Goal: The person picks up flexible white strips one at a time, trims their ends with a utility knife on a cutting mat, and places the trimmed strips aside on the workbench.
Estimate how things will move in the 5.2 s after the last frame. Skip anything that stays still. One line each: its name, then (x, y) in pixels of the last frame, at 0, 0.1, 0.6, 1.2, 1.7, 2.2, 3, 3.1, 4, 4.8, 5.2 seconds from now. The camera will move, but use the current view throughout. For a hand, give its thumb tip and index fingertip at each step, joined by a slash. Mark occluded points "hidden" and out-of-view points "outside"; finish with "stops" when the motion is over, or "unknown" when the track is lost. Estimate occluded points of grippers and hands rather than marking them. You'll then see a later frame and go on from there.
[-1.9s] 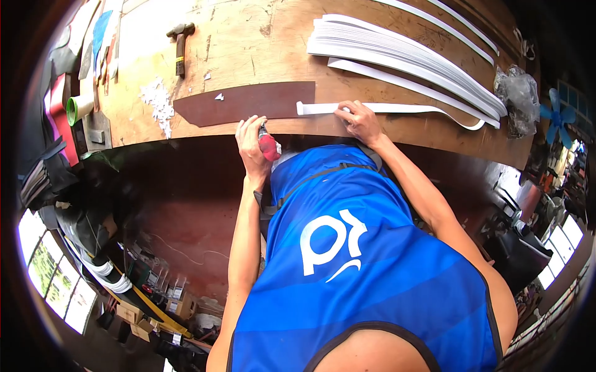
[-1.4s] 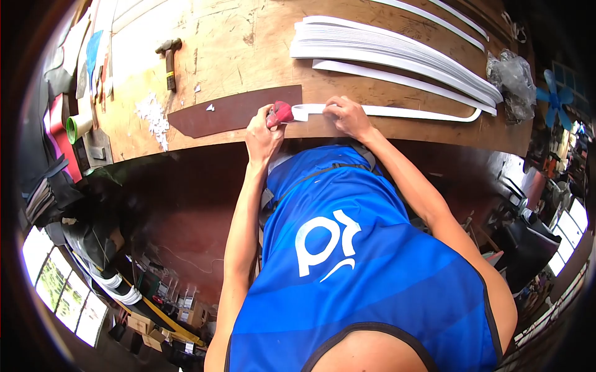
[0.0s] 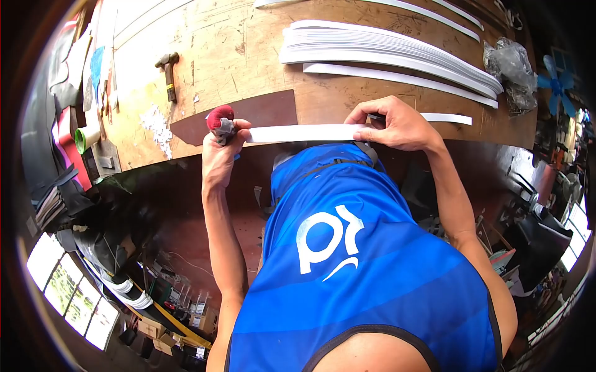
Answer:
utility knife with red wrapped handle: (222, 125) (222, 125) (222, 124) (223, 138) (219, 128) (205, 128) (258, 110) (259, 110) (207, 148) (252, 149) (255, 146)
flexible white strip: (335, 133) (336, 132) (336, 129) (334, 124) (325, 117) (340, 115) (380, 100) (381, 100) (367, 101) (358, 101) (361, 101)
small dark template piece: (375, 118) (375, 117) (374, 114) (369, 111) (360, 109) (393, 112) hidden hidden hidden (271, 115) (268, 116)
left hand: (249, 131)/(247, 126) (248, 131)/(246, 126) (248, 129)/(246, 125) (245, 140)/(246, 135) (243, 126)/(240, 133) (222, 128)/(224, 132) (263, 116)/(260, 120) (264, 116)/(259, 120) (217, 132)/(216, 136) (258, 135)/(253, 126) (261, 132)/(258, 124)
right hand: (356, 136)/(351, 128) (356, 138)/(351, 127) (355, 123)/(347, 122) (348, 123)/(344, 117) (341, 118)/(341, 116) (383, 127)/(389, 120) (470, 111)/(482, 114) (474, 110)/(486, 113) (291, 119)/(270, 99) (280, 118)/(275, 113) (277, 119)/(274, 117)

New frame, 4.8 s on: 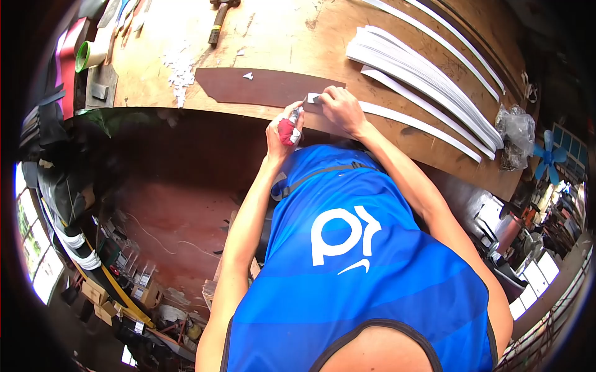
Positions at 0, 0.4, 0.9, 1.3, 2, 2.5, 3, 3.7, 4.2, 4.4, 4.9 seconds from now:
utility knife with red wrapped handle: (291, 126) (294, 124) (298, 128) (301, 130) (299, 129) (301, 130) (300, 131) (289, 129) (288, 126) (286, 120) (286, 106)

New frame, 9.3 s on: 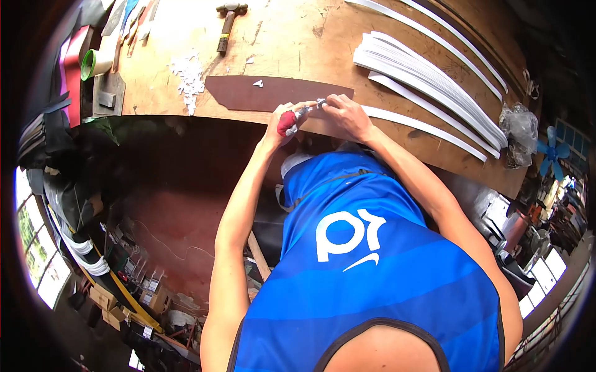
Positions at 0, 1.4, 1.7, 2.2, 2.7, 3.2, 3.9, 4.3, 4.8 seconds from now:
utility knife with red wrapped handle: (292, 118) (283, 116) (299, 139) (326, 143) (326, 143) (327, 141) (283, 124) (325, 109) (332, 104)
flexible white strip: (410, 123) (416, 125) (424, 126) (475, 164) hidden hidden (415, 128) (386, 115) (431, 131)
small dark template piece: (322, 103) (322, 107) (320, 106) (320, 108) (319, 107) (319, 107) (367, 116) (392, 122) (405, 144)
left hand: (309, 114)/(313, 105) (298, 106)/(301, 100) (304, 124)/(299, 116) (325, 127)/(318, 119) (326, 127)/(319, 117) (326, 125)/(320, 117) (298, 112)/(298, 103) (313, 108)/(328, 91) (338, 120)/(335, 111)
right hand: (331, 113)/(327, 109) (334, 113)/(325, 106) (336, 114)/(325, 106) (333, 112)/(327, 108) (334, 113)/(327, 109) (333, 114)/(324, 109) (330, 111)/(324, 107) (388, 111)/(385, 106) (412, 124)/(402, 125)

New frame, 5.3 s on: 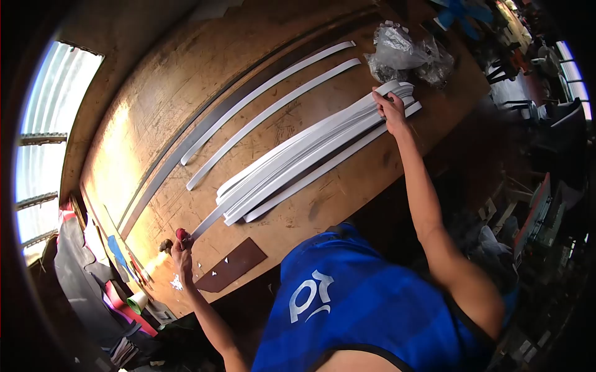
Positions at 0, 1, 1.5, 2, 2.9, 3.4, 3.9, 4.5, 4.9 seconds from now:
utility knife with red wrapped handle: (183, 238) (187, 191) (175, 226) (234, 278) (238, 291) (240, 293) (243, 294) (248, 289) (249, 285)
flexible white strip: (293, 158) (261, 127) (255, 125) stops
flexible white strip: (331, 166) (331, 166) (331, 166) (331, 166) (322, 163) (321, 177) (306, 203) (298, 211) (297, 212)
small dark template piece: (382, 112) (332, 135) (301, 150) hidden hidden hidden hidden (250, 264) (249, 265)
left hand: (190, 237)/(190, 241) (192, 190)/(188, 193) (180, 219)/(177, 222) (238, 268)/(233, 266) (238, 281)/(233, 276) (241, 283)/(235, 277) (243, 283)/(238, 277) (246, 278)/(241, 273) (247, 275)/(243, 270)
right hand: (373, 92)/(373, 92) (347, 72)/(351, 78) (285, 153)/(284, 150) outside (257, 218)/(251, 213) (259, 232)/(255, 229) (252, 253)/(247, 249) (253, 260)/(249, 257) (252, 259)/(244, 256)

